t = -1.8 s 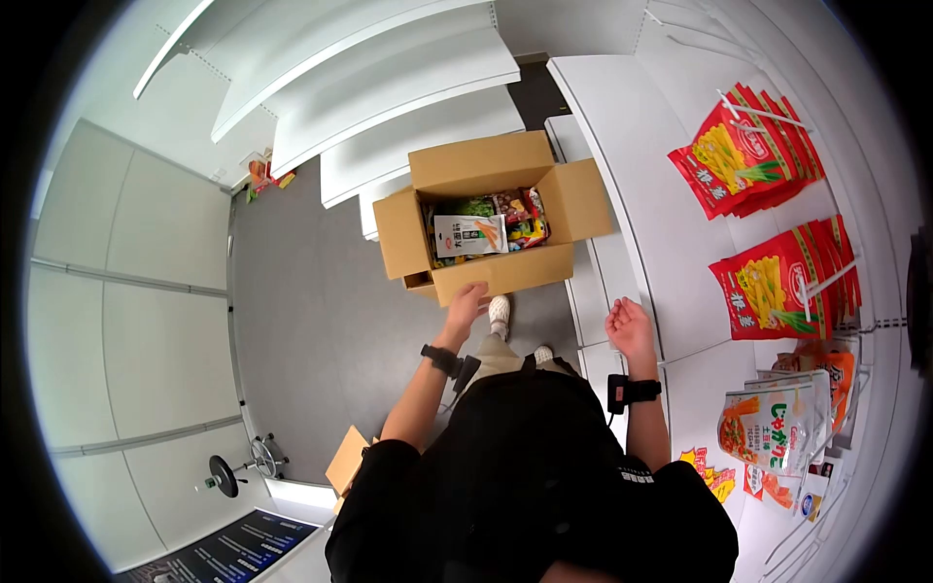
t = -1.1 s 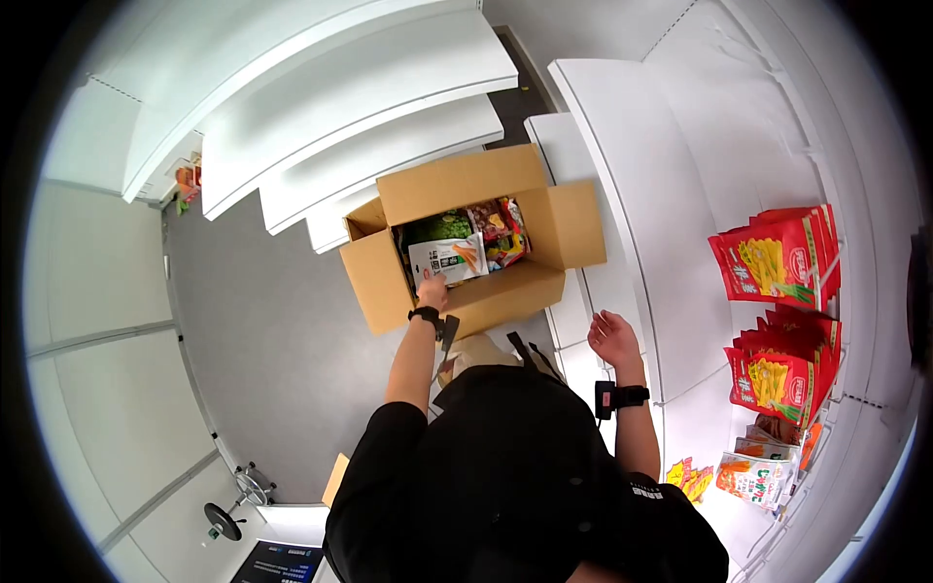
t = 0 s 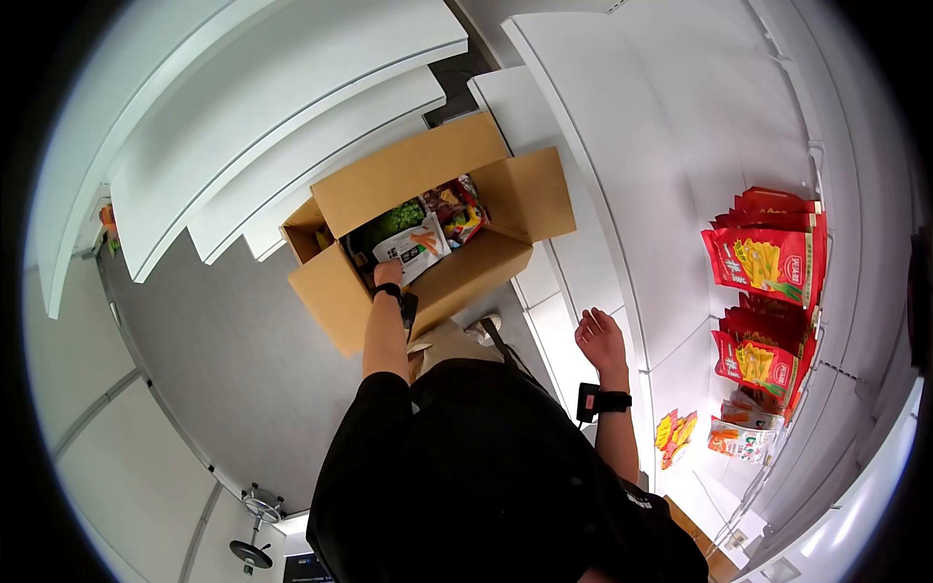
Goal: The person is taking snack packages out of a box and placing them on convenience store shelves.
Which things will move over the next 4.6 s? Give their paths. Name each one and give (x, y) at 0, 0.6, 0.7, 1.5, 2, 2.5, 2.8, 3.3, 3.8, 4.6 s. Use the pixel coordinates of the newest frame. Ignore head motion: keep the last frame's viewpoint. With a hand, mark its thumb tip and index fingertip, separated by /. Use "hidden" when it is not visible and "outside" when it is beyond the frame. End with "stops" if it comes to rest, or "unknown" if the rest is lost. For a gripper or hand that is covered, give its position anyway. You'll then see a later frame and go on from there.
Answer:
white spicy gluten strip packet: (413, 248) (430, 258) (435, 263) (493, 334) (492, 382) (487, 442) (482, 485) (513, 541) (567, 554) (637, 528)
left hand: (395, 260)/(397, 268) (423, 258)/(425, 267) (432, 258)/(434, 265) (464, 342)/(474, 342) (472, 397)/(482, 393) (459, 458)/(473, 451) (459, 501)/(473, 492) (494, 558)/(504, 548) (556, 571)/(569, 558) (650, 546)/(652, 535)
right hand: (601, 313)/(594, 311) (612, 318)/(604, 315) (617, 322)/(609, 318) (626, 347)/(619, 345) (609, 357)/(604, 356) (582, 369)/(576, 369) (570, 395)/(564, 394) (575, 452)/(568, 450) (597, 512)/(589, 507) (647, 522)/(642, 514)

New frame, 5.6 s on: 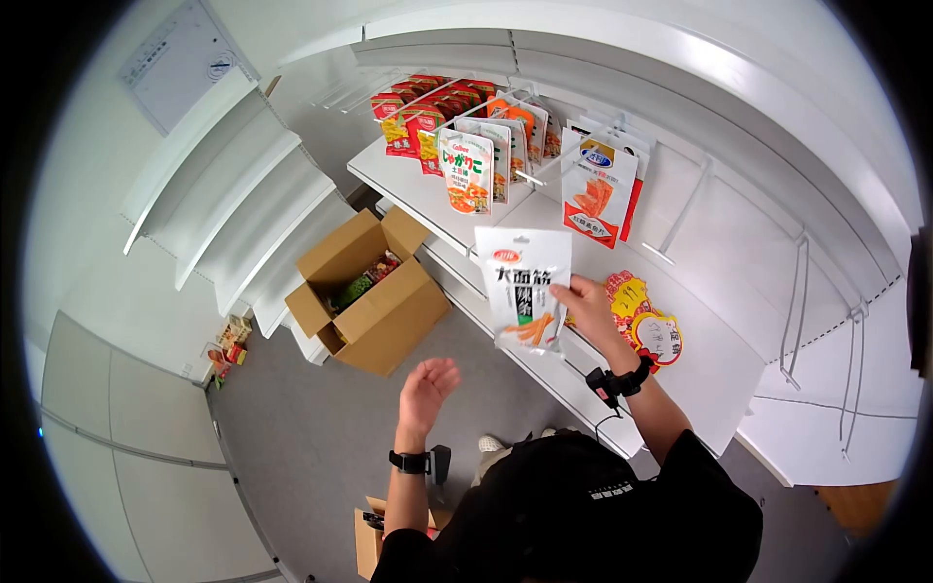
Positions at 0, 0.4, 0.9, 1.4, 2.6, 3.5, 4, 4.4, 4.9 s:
white spicy gluten strip packet: (525, 289) (532, 252) (540, 241) (543, 243) (556, 230) (583, 202) (584, 197) stops
right hand: (553, 290)/(550, 293) (562, 253)/(557, 251) (568, 243)/(562, 240) (572, 243)/(567, 243) (584, 229)/(578, 230) (606, 204)/(608, 211) (608, 200)/(607, 205) (607, 219)/(607, 219) (601, 277)/(603, 273)

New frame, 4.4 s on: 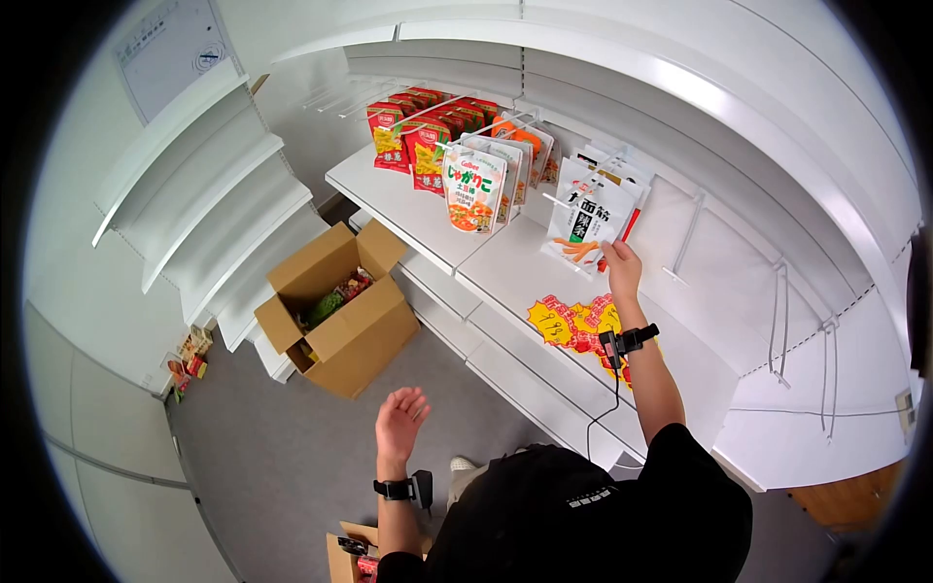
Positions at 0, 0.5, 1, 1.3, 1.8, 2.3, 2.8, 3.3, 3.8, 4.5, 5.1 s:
left hand: (390, 396)/(408, 391) (352, 392)/(368, 388) (322, 406)/(337, 403) (302, 420)/(315, 414) (272, 399)/(284, 395) (280, 328)/(290, 325) (295, 307)/(304, 309) (305, 300)/(311, 308) (305, 304)/(309, 314) (304, 314)/(310, 315) (298, 289)/(302, 289)
right hand: (606, 244)/(605, 243) (598, 298)/(597, 294) (573, 335)/(572, 334) (518, 327)/(517, 329) (424, 293)/(424, 295) (385, 266)/(385, 268) (385, 250)/(385, 251) (362, 245)/(361, 247) (366, 255)/(367, 257) (367, 245)/(366, 248) (372, 245)/(370, 247)

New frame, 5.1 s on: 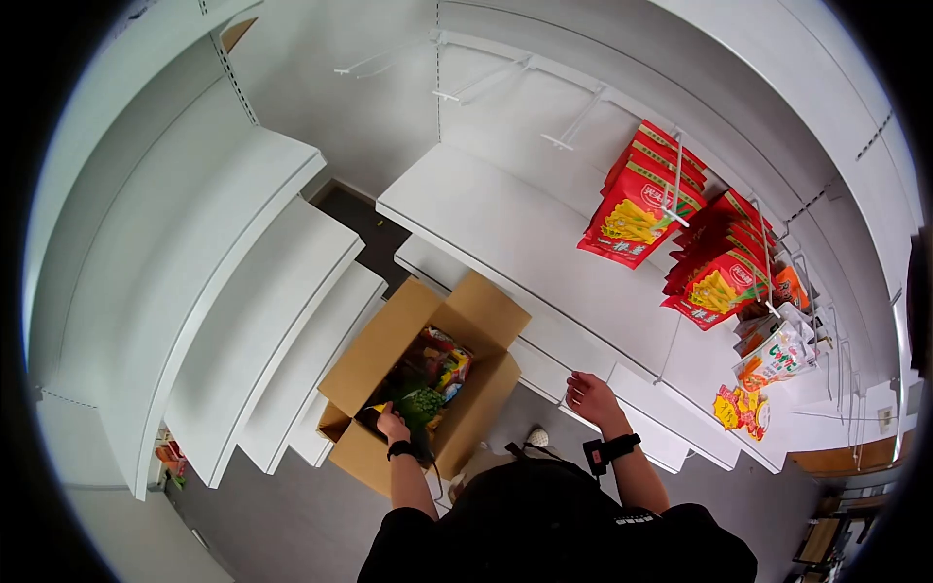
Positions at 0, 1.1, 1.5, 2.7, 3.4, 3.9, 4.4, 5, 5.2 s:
green garlic pea pouch: (415, 410) (519, 393) (571, 401) (549, 378) (522, 323) (539, 256) (544, 222) (543, 214) (545, 212)
left hand: (387, 405)/(390, 401) (497, 398)/(508, 400) (570, 409)/(577, 415) (501, 363)/(513, 361) (421, 338)/(439, 321) (414, 343)/(432, 328) (399, 354)/(416, 339) (395, 355)/(413, 342) (392, 357)/(410, 344)
right hand: (582, 375)/(576, 376) (594, 370)/(583, 369) (599, 406)/(580, 379) (573, 407)/(554, 388) (544, 364)/(540, 347) (555, 303)/(552, 287) (556, 268)/(555, 253) (554, 257)/(554, 244) (553, 255)/(553, 243)

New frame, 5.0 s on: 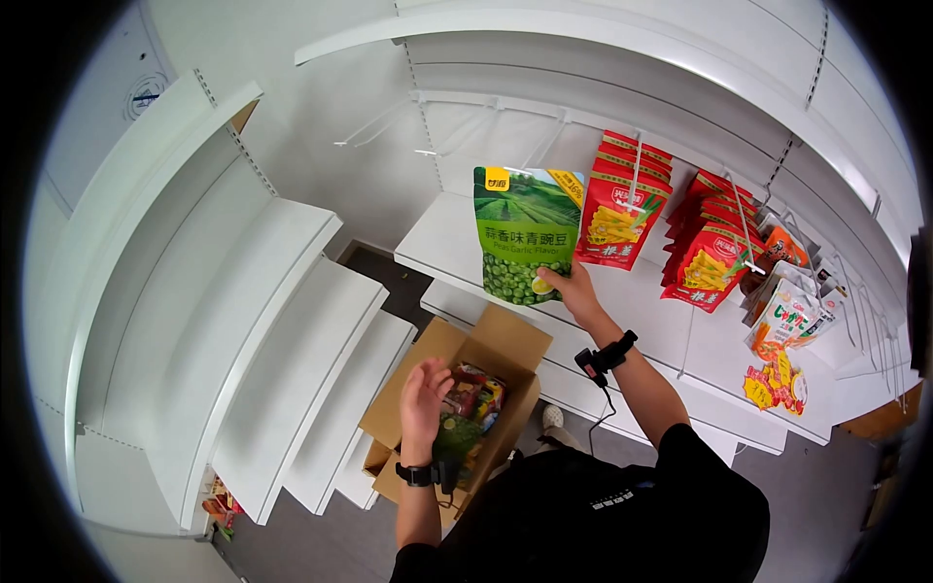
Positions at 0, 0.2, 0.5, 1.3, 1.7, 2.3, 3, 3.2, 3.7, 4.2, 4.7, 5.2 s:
green garlic pea pouch: (528, 235) (529, 233) (532, 227) (549, 193) (555, 182) (558, 173) stops
right hand: (543, 270)/(543, 259) (542, 269)/(543, 258) (544, 260)/(543, 251) (562, 212)/(561, 211) (566, 199)/(566, 198) (567, 188)/(572, 186) (566, 190)/(568, 204) (567, 196)/(567, 212) (554, 233)/(541, 255) (548, 301)/(529, 317) (555, 355)/(540, 369) (548, 390)/(542, 404)

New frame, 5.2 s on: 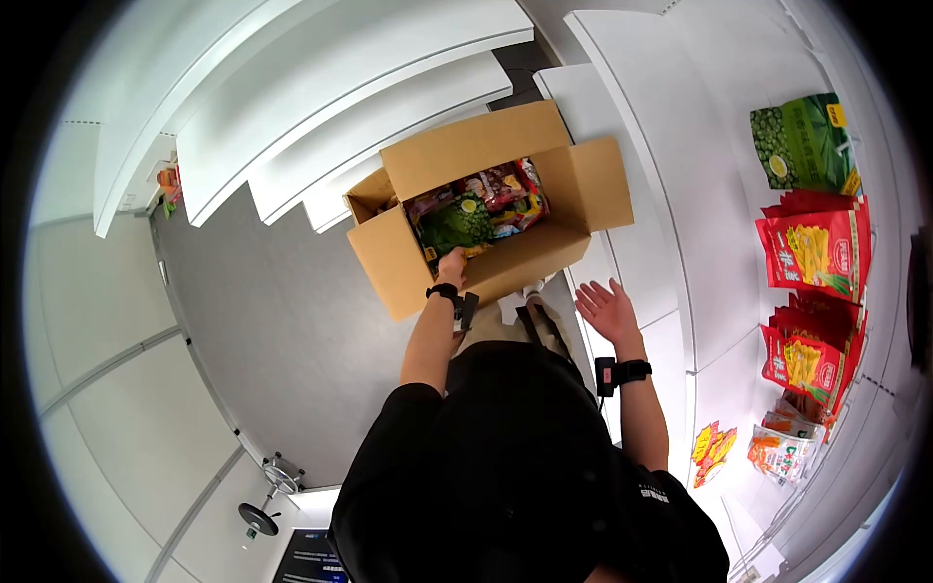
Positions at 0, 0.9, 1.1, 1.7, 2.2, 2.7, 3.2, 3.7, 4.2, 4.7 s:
left hand: (460, 246)/(457, 254) (460, 246)/(461, 250) (457, 241)/(457, 244) (454, 234)/(453, 240) (452, 239)/(446, 254) (458, 245)/(433, 247) (445, 247)/(422, 250) (450, 247)/(433, 252) (439, 247)/(437, 254) (441, 229)/(447, 228)
right hand: (612, 280)/(591, 282) (619, 299)/(604, 299) (623, 297)/(608, 298) (630, 298)/(616, 299) (624, 288)/(610, 290) (623, 290)/(609, 292) (626, 295)/(612, 297) (630, 290)/(616, 292) (620, 277)/(605, 278) (603, 258)/(587, 260)

